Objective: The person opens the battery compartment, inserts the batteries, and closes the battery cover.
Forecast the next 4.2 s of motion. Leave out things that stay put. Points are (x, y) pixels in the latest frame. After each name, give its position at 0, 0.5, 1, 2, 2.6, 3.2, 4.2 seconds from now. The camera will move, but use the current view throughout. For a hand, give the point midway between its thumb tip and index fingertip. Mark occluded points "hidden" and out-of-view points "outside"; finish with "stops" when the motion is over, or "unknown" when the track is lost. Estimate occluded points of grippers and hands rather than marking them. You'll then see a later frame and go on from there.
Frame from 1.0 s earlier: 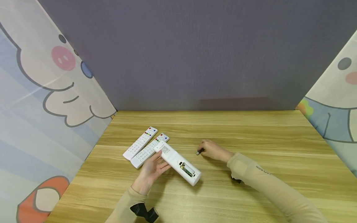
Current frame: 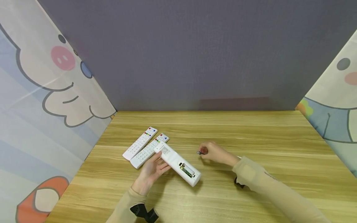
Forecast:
small black battery: (200, 152) (200, 153) (201, 156) (198, 164) (196, 165) stops
right hand: (201, 158) (201, 158) (200, 159) (200, 169) (200, 171) (198, 172) (198, 168)

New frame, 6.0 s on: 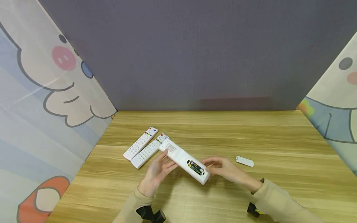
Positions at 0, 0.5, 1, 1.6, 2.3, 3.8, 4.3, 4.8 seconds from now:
white battery cover: (245, 161) (245, 161) (245, 161) (245, 161) (243, 160) (235, 161) (226, 160) (217, 160)
right hand: (205, 169) (216, 166) (227, 162) (236, 159) (240, 161) (231, 159) (224, 159) (216, 159)

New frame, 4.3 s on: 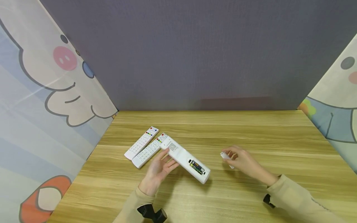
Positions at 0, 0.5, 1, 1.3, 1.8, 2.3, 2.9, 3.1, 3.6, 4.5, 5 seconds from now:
white battery cover: (227, 160) (218, 160) (211, 161) (208, 159) (205, 161) (204, 162) (202, 164) stops
left hand: (168, 151) (169, 151) (171, 150) (172, 150) (172, 149) (173, 149) (174, 149) (174, 149) (173, 149) (175, 150) (177, 152)
right hand: (225, 159) (216, 159) (210, 160) (206, 161) (203, 163) (202, 165) (199, 168) (199, 168) (198, 172) stops

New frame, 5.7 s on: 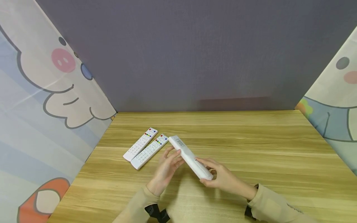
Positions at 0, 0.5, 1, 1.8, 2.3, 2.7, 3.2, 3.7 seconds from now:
white remote control: (190, 158) (189, 160) (189, 161) (172, 151) (168, 152) stops
left hand: (178, 151) (178, 151) (180, 148) (173, 143) (172, 145) (172, 147) (177, 149) (179, 151)
right hand: (198, 173) (198, 174) (200, 178) (228, 168) (237, 164) (240, 163) stops

